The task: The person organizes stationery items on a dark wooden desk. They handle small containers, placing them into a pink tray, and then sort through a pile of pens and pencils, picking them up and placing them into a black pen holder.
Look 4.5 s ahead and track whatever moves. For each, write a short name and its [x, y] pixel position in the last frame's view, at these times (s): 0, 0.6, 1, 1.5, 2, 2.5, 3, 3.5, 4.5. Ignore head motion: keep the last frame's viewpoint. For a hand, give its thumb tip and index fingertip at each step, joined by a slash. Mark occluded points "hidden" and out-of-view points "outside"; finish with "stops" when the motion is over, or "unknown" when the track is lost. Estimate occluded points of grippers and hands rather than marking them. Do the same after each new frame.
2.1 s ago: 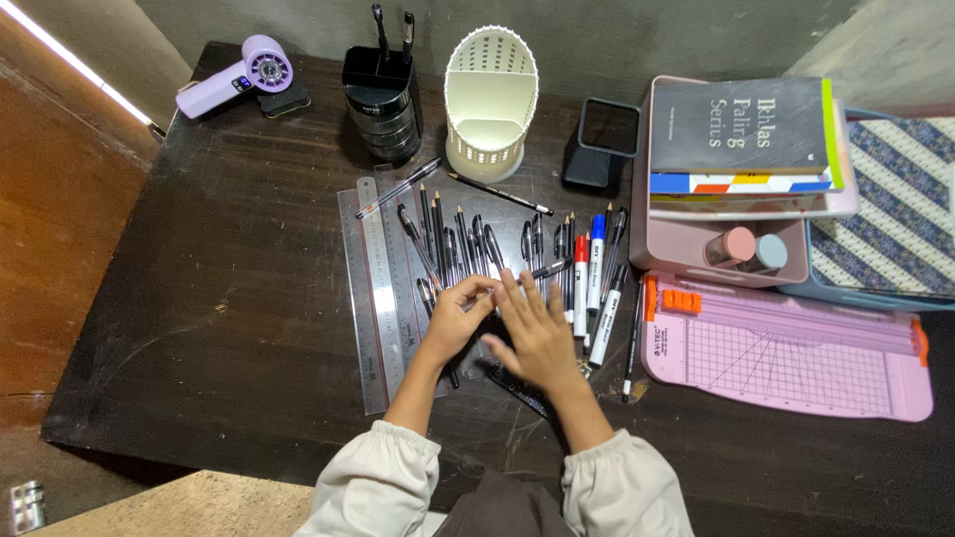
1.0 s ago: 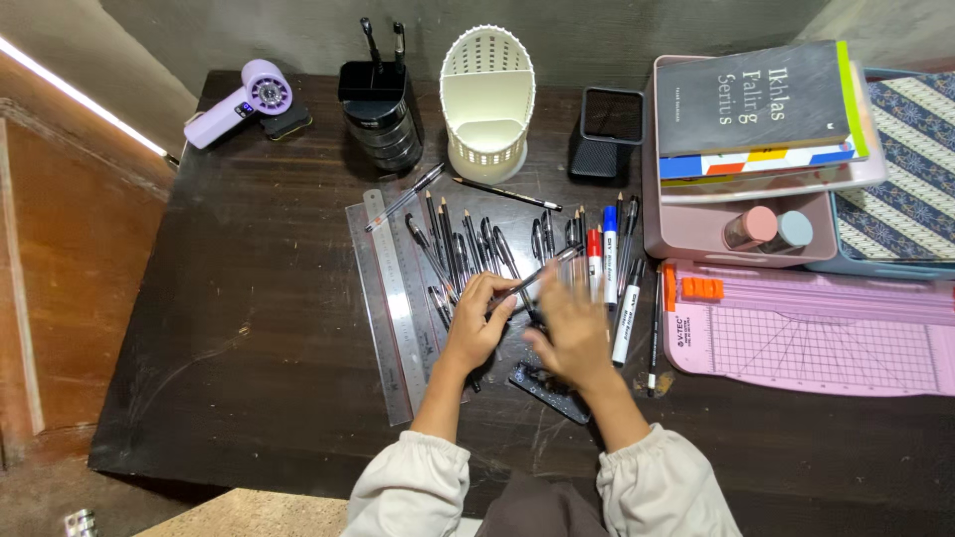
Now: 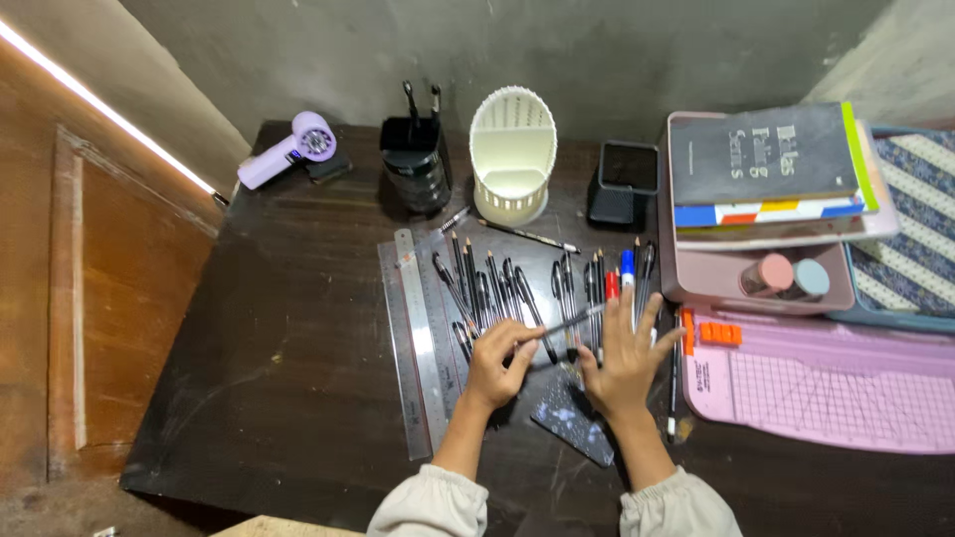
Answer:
black capped pen: [567, 324] [546, 337] [558, 323] [560, 337] [532, 330] [521, 332] [524, 330] [526, 330] [546, 333]
left hand: [535, 343]/[539, 332] [510, 333]/[525, 341] [542, 353]/[548, 353] [533, 353]/[536, 316] [506, 326]/[503, 311] [502, 326]/[491, 309] [507, 326]/[498, 300] [517, 334]/[501, 299] [523, 337]/[517, 294]
right hand: [580, 340]/[616, 293] [561, 362]/[596, 322] [541, 362]/[562, 316] [557, 346]/[560, 329] [537, 346]/[538, 327] [532, 350]/[530, 330] [532, 348]/[531, 328] [535, 348]/[533, 327] [551, 348]/[549, 328]

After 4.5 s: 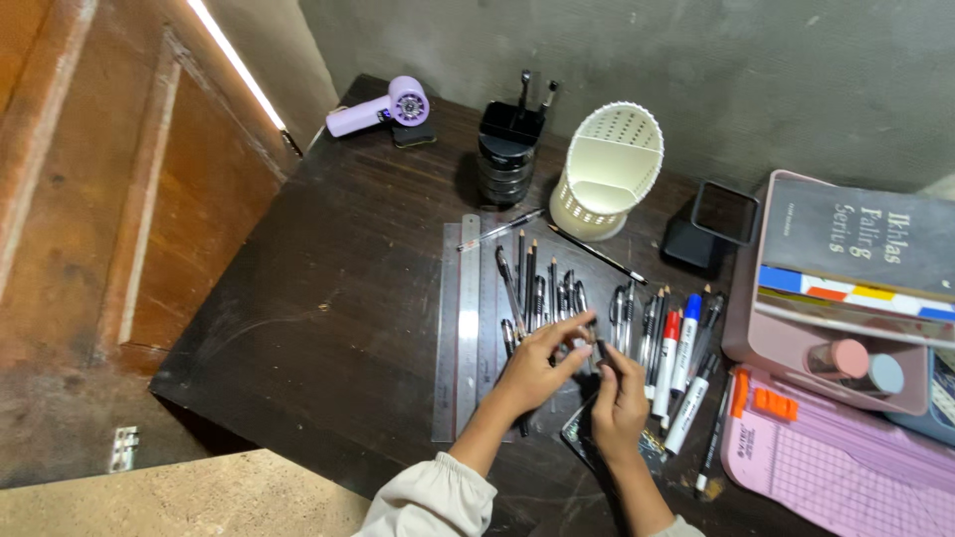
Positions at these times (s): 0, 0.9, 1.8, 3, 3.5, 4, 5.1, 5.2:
black capped pen: [603, 352] [585, 112] [546, 98] stops
black capped pen: [513, 358] [513, 358] [513, 358] [513, 358] [531, 349] [574, 328] [603, 354] [602, 353]
left hand: [590, 353]/[593, 308] [511, 192]/[509, 136] [508, 194]/[511, 135] [512, 304]/[517, 305] [509, 309]/[515, 283] [519, 313]/[498, 272] [549, 343]/[543, 331] [552, 351]/[545, 337]
right hand: [608, 369]/[610, 349] [572, 124]/[635, 79] [545, 142]/[574, 81] [515, 389]/[538, 387] [549, 373]/[553, 370] [624, 359]/[596, 349] [625, 353]/[617, 349] [624, 351]/[619, 348]

